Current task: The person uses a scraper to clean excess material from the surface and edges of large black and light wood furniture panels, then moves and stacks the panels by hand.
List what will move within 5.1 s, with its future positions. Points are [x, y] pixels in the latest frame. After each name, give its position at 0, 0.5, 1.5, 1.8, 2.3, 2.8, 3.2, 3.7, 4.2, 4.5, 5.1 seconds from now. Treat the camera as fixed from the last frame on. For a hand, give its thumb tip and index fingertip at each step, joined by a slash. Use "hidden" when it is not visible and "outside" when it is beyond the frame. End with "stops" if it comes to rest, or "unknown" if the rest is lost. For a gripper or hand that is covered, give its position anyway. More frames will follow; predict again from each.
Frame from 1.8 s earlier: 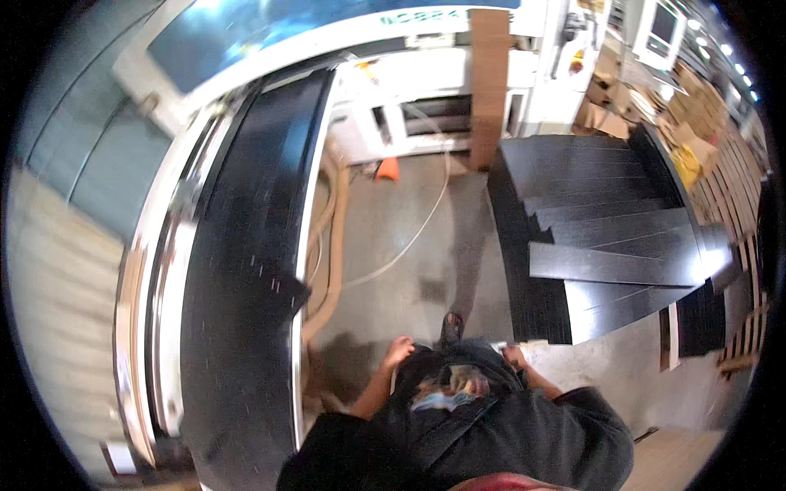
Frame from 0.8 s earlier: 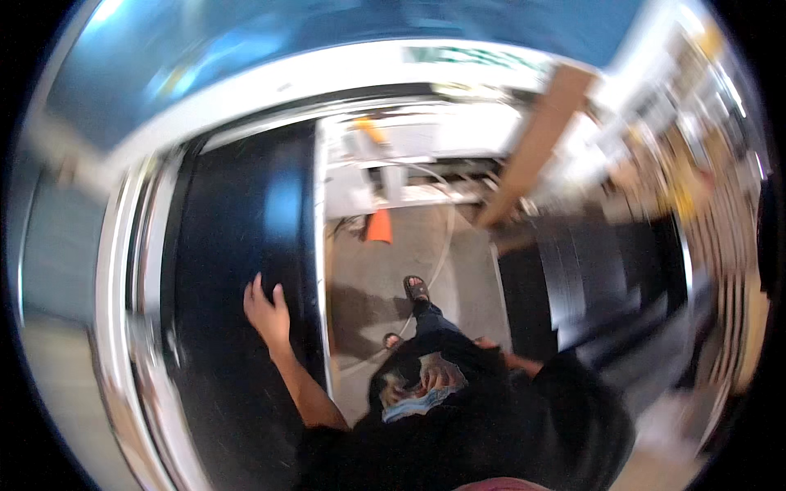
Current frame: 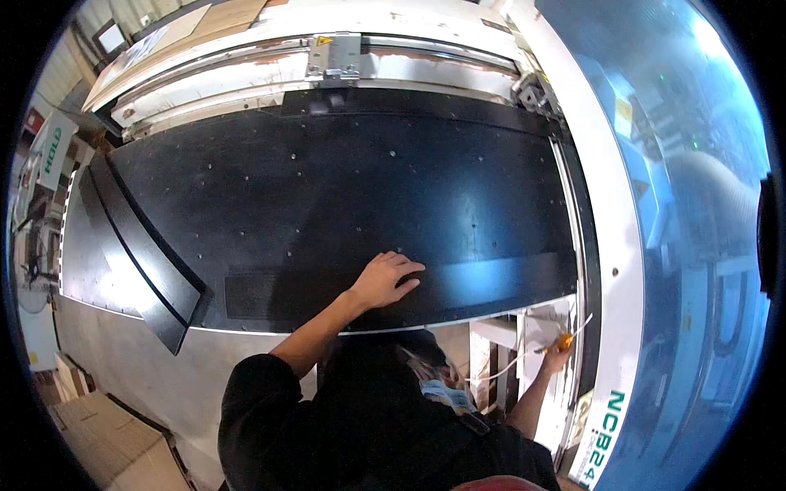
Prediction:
yellow air blow gun: [566, 341] [564, 344] [472, 255] [564, 259] [447, 292] [569, 329] [563, 347] stops
long black wood panel: [418, 107] [418, 106] [439, 185] [440, 186] [436, 182] [434, 181] [444, 184] [381, 209] [315, 262] [238, 263] [135, 252]
left hand: [415, 283]/[419, 270] [420, 116]/[411, 88] [416, 201]/[413, 165] [413, 203]/[411, 167] [410, 200]/[407, 166] [416, 207]/[414, 164] [441, 205]/[442, 166] [385, 237]/[378, 193] [308, 290]/[298, 244] [211, 281]/[208, 244] [216, 314]/[197, 287]
right hand: [558, 337]/[571, 339] [561, 341]/[567, 343] [463, 263]/[471, 257] [551, 260]/[557, 261] [443, 304]/[437, 293] [562, 326]/[567, 330] [565, 337]/[575, 336] [570, 263]/[573, 255] [538, 274]/[530, 271] [430, 316]/[425, 312] [276, 346]/[270, 341]

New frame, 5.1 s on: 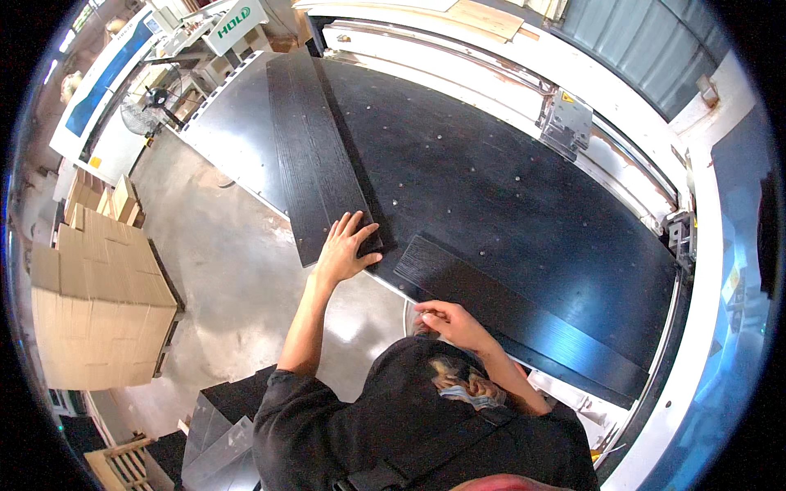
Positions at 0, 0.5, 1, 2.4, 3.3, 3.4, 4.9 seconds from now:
long black wood panel: [516, 317] [516, 317] [538, 329] [625, 223] [611, 204] [614, 209] [618, 212]
left hand: [377, 256]/[376, 224] [359, 245]/[370, 219] [408, 240]/[411, 217] [604, 224]/[613, 203] [618, 219]/[627, 203] [619, 221]/[628, 204] [630, 229]/[635, 208]
right hand: [423, 318]/[415, 309] [508, 318]/[506, 308] [547, 342]/[562, 325] [642, 297]/[653, 295] [646, 298]/[657, 293] stops

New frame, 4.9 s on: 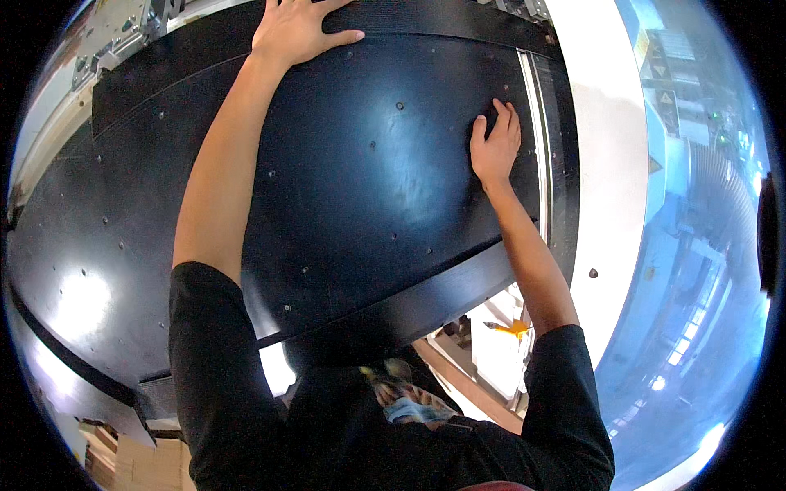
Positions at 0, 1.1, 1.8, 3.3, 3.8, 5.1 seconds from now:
long black wood panel: [319, 22] [344, 8] outside stops
left hand: [361, 34]/outside [338, 35]/outside [420, 138]/[431, 104] [356, 155]/[362, 124] [368, 327]/[382, 302] [348, 378]/[352, 364]
right hand: [481, 117]/[499, 99] [466, 114]/[486, 100] [463, 123]/[471, 105] [403, 404]/[398, 396] [388, 416]/[382, 409] [359, 374]/[357, 367]

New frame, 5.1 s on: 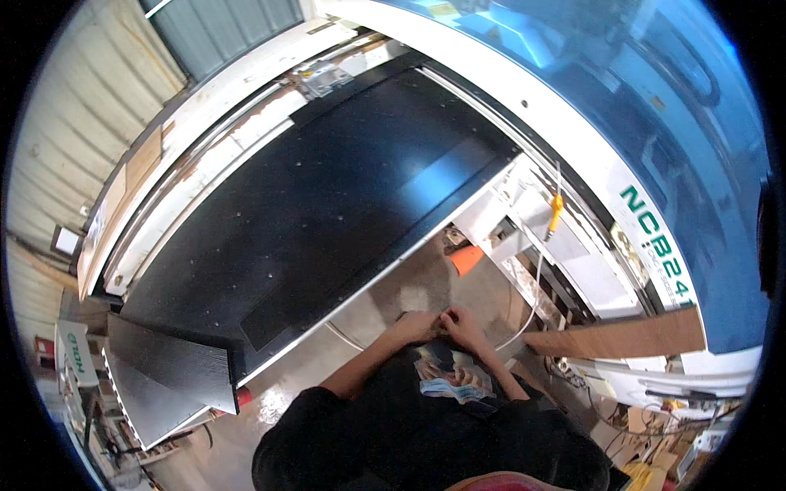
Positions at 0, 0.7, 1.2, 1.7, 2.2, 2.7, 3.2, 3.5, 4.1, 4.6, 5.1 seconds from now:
yellow air blow gun: [555, 210] [555, 210] [555, 210] [555, 210] [555, 210] [555, 210] [560, 211] [519, 196] [523, 248] [503, 253] [486, 265]
left hand: [438, 329]/[440, 318] [413, 368]/[406, 368] [458, 395]/[452, 394] [441, 415]/[433, 401] [411, 366]/[413, 361] [408, 319]/[412, 311] [406, 378]/[405, 366] [396, 362]/[391, 361] [444, 296]/[446, 293] [452, 295]/[455, 293] [445, 304]/[447, 300]
right hand: [442, 315]/[442, 316] [498, 274]/[498, 271] [472, 255]/[474, 256] [476, 260]/[479, 261] [505, 268]/[507, 269] [553, 207]/[561, 187] [551, 215]/[558, 204] [517, 203]/[512, 202] [521, 253]/[528, 261] [503, 263]/[512, 263] [488, 278]/[493, 277]

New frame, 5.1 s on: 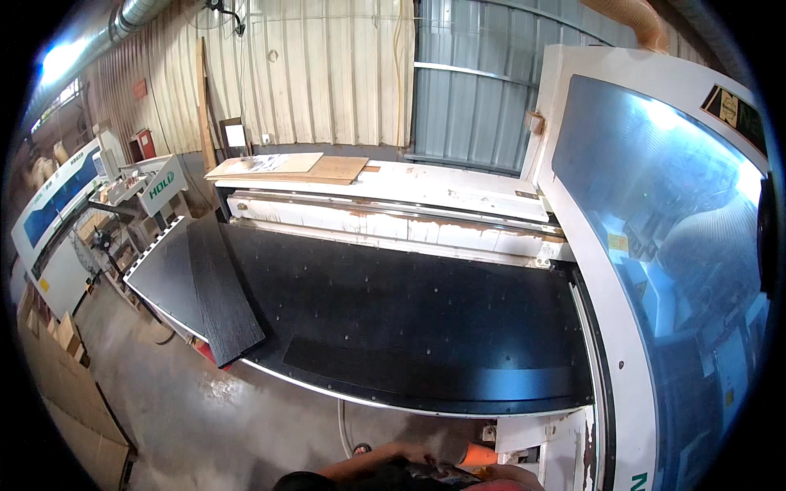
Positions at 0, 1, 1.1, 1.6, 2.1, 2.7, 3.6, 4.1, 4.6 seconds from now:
yellow air blow gun: [488, 468] [450, 464] [449, 465] [456, 481] [430, 475] [475, 400] [500, 343] [472, 351] [550, 368]
long black wood panel: [482, 262] [482, 262] [482, 262] [482, 262] [482, 262] [482, 262] [503, 235] [518, 242] [516, 271]
left hand: [431, 468]/[436, 468] [427, 461]/[430, 457] [427, 464]/[428, 461] [416, 473]/[420, 471] [399, 466]/[398, 464] [410, 397]/[414, 397] [473, 271]/[468, 251] [462, 318]/[456, 289] [445, 344]/[442, 315]
right hand: [480, 478]/[484, 480] [450, 439]/[451, 444] [448, 449]/[450, 454] [456, 489]/[464, 488] [426, 486]/[438, 487] [468, 405]/[470, 416] [495, 338]/[489, 347] [471, 352]/[475, 360] [539, 374]/[540, 387]

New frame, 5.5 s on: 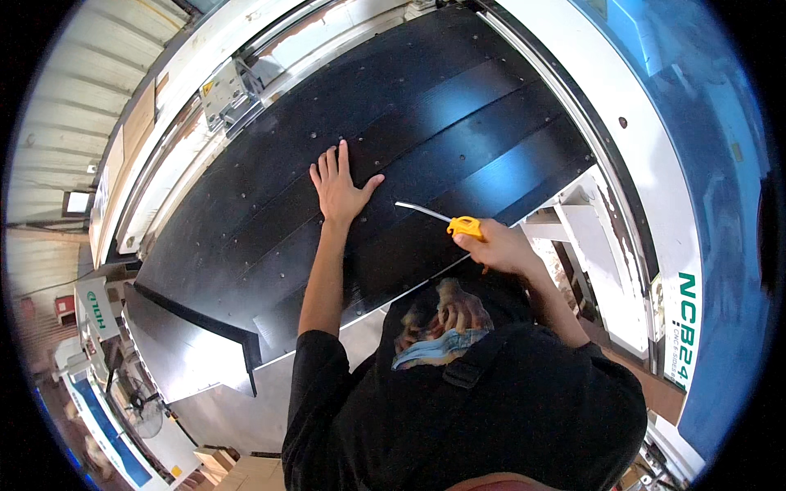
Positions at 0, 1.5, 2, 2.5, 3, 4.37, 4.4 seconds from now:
yellow air blow gun: [464, 228] [608, 239] stops
long black wood panel: [368, 160] [331, 296] [196, 381] [187, 370] [196, 347] [178, 313] [178, 313]
long black wood panel: [424, 233] [424, 233] [424, 233] [424, 233] [424, 233] [333, 84] [333, 79]
left hand: [381, 177]/[341, 141] [308, 342]/[283, 315] [242, 334]/[219, 336] [219, 332]/[200, 333] [212, 331]/[197, 330] [293, 126]/[278, 116] [290, 123]/[276, 113]
right hand: [465, 230]/[473, 231] [500, 192]/[503, 187] [362, 360]/[361, 355] [386, 342]/[381, 330] [427, 327]/[426, 312] [463, 72]/[467, 59] [462, 72]/[467, 59]

